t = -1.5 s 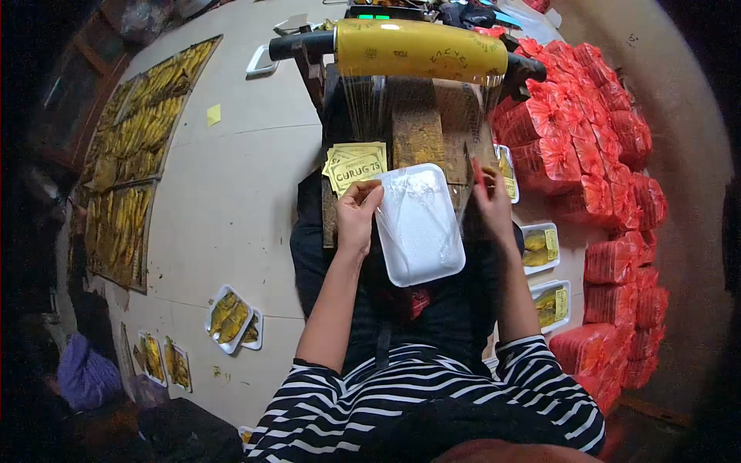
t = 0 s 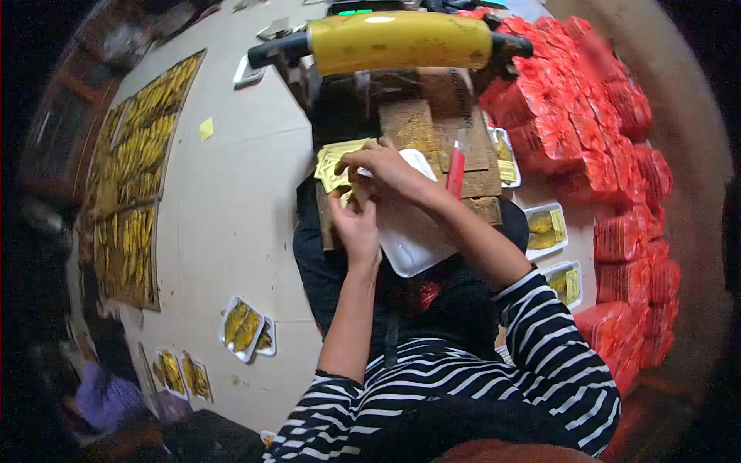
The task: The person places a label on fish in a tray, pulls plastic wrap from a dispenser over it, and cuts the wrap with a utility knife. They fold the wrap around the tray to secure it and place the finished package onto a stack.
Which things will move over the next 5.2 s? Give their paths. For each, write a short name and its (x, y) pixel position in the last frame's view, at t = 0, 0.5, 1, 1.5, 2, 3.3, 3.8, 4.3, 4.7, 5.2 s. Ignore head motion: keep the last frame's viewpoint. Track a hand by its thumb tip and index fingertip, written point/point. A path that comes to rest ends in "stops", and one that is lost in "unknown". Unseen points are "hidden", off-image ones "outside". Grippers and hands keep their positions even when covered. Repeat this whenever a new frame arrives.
white foam tray with two fish: (412, 215) (500, 243) (456, 250) (425, 252) (416, 258) (499, 157) (503, 148) (494, 157) (498, 156) (499, 140)
left hand: (373, 195)/(350, 181) (581, 287)/(593, 231) (633, 300)/(652, 314) unknown
right hand: (365, 189)/(349, 167) (555, 210)/(544, 199) (519, 252)/(513, 238) (437, 267)/(439, 255) (426, 241)/(429, 226) (521, 172)/(521, 183) (526, 166)/(519, 164) (527, 174)/(526, 185) (518, 178)/(503, 176) (528, 159)/(534, 154)

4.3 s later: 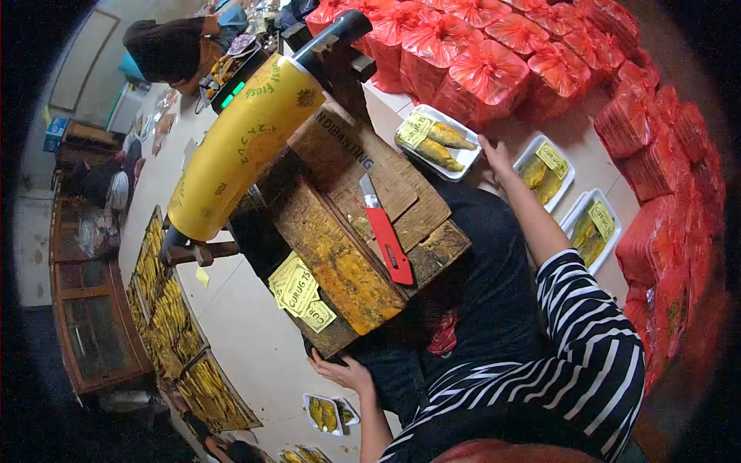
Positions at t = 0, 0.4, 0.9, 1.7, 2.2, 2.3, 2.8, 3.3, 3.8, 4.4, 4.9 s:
white foam tray with two fish: (438, 142) (441, 138) (425, 129) stops
white foam tray with two fish: (323, 413) (323, 413) (323, 413) (322, 414) (286, 393) (288, 364) (358, 284) (354, 289) stops
yellow CURUG 75 label: (296, 287) (296, 287) (296, 287) (296, 287) (339, 265) (382, 257) (470, 236) (467, 236) (466, 238) (469, 232) (375, 312)
small yellow fish scrap: hidden hidden hidden hidden hidden hidden hidden hidden hidden (325, 323) (269, 370)
left hand: (341, 358)/(314, 352) (342, 356)/(316, 352) (342, 355)/(313, 353) (335, 403)/(333, 395) (321, 405)/(315, 402) (321, 396)/(318, 390) (350, 351)/(345, 344) (381, 302)/(368, 306) (386, 290)/(369, 295) (315, 337)/(307, 340) (298, 390)/(291, 394)
right hand: (481, 136)/(492, 144) (476, 146)/(461, 152) (465, 130)/(470, 118) (303, 243)/(284, 247) (352, 238)/(344, 230) (406, 213)/(391, 214) (477, 228)/(472, 214) (476, 227)/(470, 221) (478, 226)/(473, 220) (482, 220)/(476, 213) (372, 346)/(361, 341)

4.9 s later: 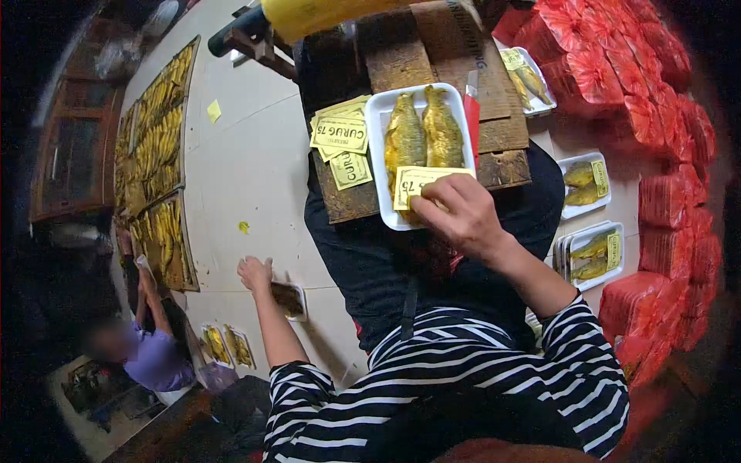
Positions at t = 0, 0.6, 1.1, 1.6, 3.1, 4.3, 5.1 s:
white foam tray with two fish: (420, 153) (420, 153) (420, 153) (420, 153) (442, 213) (412, 188) (412, 186)
yellow CURUG 75 label: (431, 189) (435, 195) (435, 195) (435, 195) (450, 251) hidden hidden
yellow roll of plastic wrap: (336, 9) (336, 9) outside outside outside stops
left hand: (263, 260)/(253, 262) (258, 140)/(263, 135) (319, 32)/(314, 28) (311, 111)/(333, 117) (421, 256)/(430, 241) (363, 150)/(365, 138) (344, 164)/(350, 167)
right hand: (426, 215)/(421, 202) (486, 161)/(486, 145) (463, 11)/(469, 3) (537, 38)/(512, 51) (460, 255)/(447, 247) (462, 133)/(475, 114) (529, 125)/(511, 111)

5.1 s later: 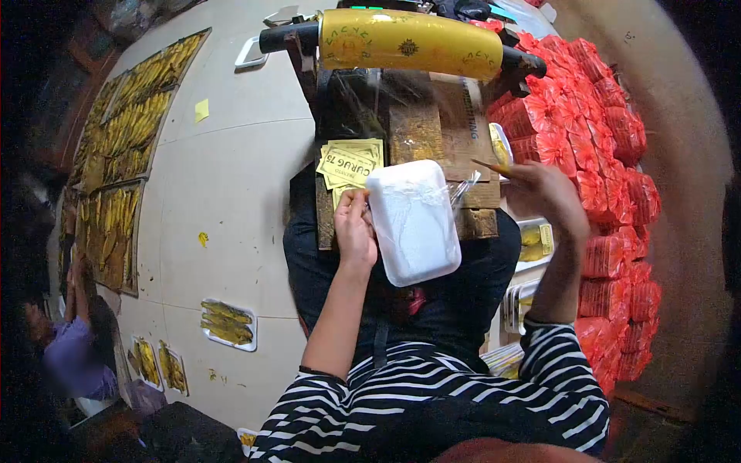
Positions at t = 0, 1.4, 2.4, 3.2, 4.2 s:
white foam tray with two fish: (413, 222) (412, 210) (503, 144) stops
white foam tray with three fish: (228, 324) (228, 324) (228, 324) (228, 324) (307, 218)
yellow CURUG 75 label: (347, 163) (347, 163) (347, 163) (347, 163) (411, 154)
left hand: (357, 191)/(363, 195) (396, 187)/(366, 161) (371, 222)/(363, 205) (258, 347)/(260, 350) (302, 278)/(295, 266)
right hand: (516, 185)/(504, 173) (395, 159)/(391, 149) (524, 159)/(518, 156) (430, 144)/(422, 131) (431, 154)/(419, 137)

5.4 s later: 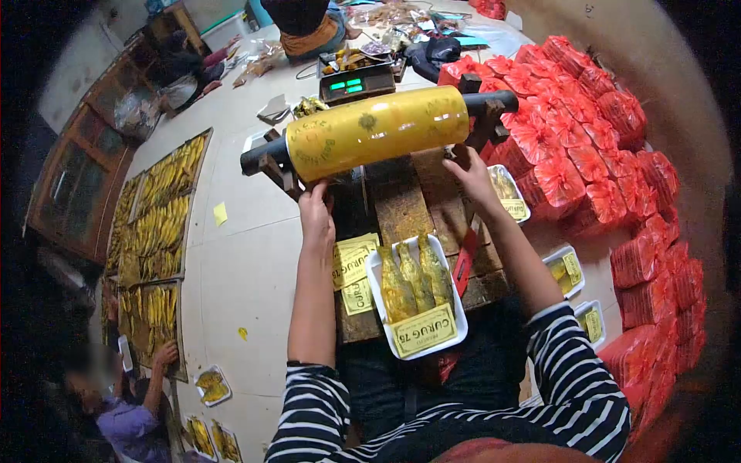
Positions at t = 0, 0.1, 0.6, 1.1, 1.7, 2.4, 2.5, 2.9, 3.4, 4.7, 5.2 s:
white foam tray with three fish: (417, 296) (417, 296) (417, 296) (416, 296) (430, 319) (428, 332) (420, 335) (399, 345) (413, 317) (419, 319) (516, 322)
red utility knife: (465, 257) (465, 257) (465, 257) (465, 257) (465, 257) (465, 257) (465, 257) (465, 257) (479, 246) (461, 263) (461, 263)
yellow CURUG 75 label: (424, 331) (424, 331) (424, 331) (426, 327) (442, 351) (435, 360) (431, 367) hidden hidden hidden (523, 302)
left hand: (321, 177)/(321, 169) (319, 171)/(321, 166) (353, 310)/(363, 316) (398, 340)/(407, 347) (385, 369)/(397, 368) (425, 357)/(389, 334) (415, 347)/(372, 317) (377, 258)/(382, 272) (373, 288)/(373, 288) (377, 298)/(367, 286) (532, 364)/(547, 325)
right hand: (446, 160)/(456, 141) (436, 151)/(444, 137) (510, 228)/(485, 247) (483, 328)/(469, 326) (469, 352)/(453, 349) (453, 319)/(456, 295) (445, 304)/(435, 289) (457, 386)/(442, 369) (492, 265)/(498, 248) (394, 281)/(385, 270) (547, 314)/(537, 297)

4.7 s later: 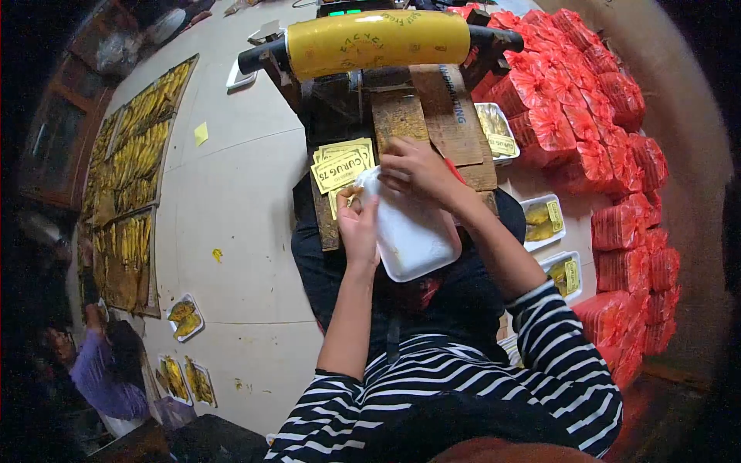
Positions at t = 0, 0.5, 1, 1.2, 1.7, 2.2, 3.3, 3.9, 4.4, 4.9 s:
white foam tray with three fish: (410, 226) (516, 234) (515, 274) (517, 274) (512, 284) (537, 222) hidden hidden hidden hidden
white foam tray of yellow fish: (185, 317) (185, 317) (185, 317) (185, 317) (185, 317) (185, 317) (185, 317) (185, 317) (197, 312) (262, 334)
white foam tray with two fish: hidden hidden hidden hidden hidden hidden hidden (159, 309) (182, 314) (238, 328)
yellow CURUG 75 label: hidden (522, 213) (529, 251) (532, 252) (527, 268) (546, 195) hidden hidden hidden hidden
left hand: (370, 196)/(359, 184) (538, 264)/(549, 230) (488, 269)/(489, 267) (492, 276)/(491, 271) (487, 281)/(488, 281) (523, 280)/(520, 264) (247, 302)/(236, 308) (205, 321)/(204, 330) (209, 320)/(210, 319) (275, 347)/(274, 348)
right hand: (388, 180)/(381, 167) (541, 234)/(531, 218) (544, 267)/(533, 258) (544, 269)/(534, 259) (538, 287)/(527, 276) (558, 240)/(552, 234) (392, 151)/(370, 134) (401, 143)/(386, 122) (396, 145)/(383, 122) (402, 123)/(388, 113)

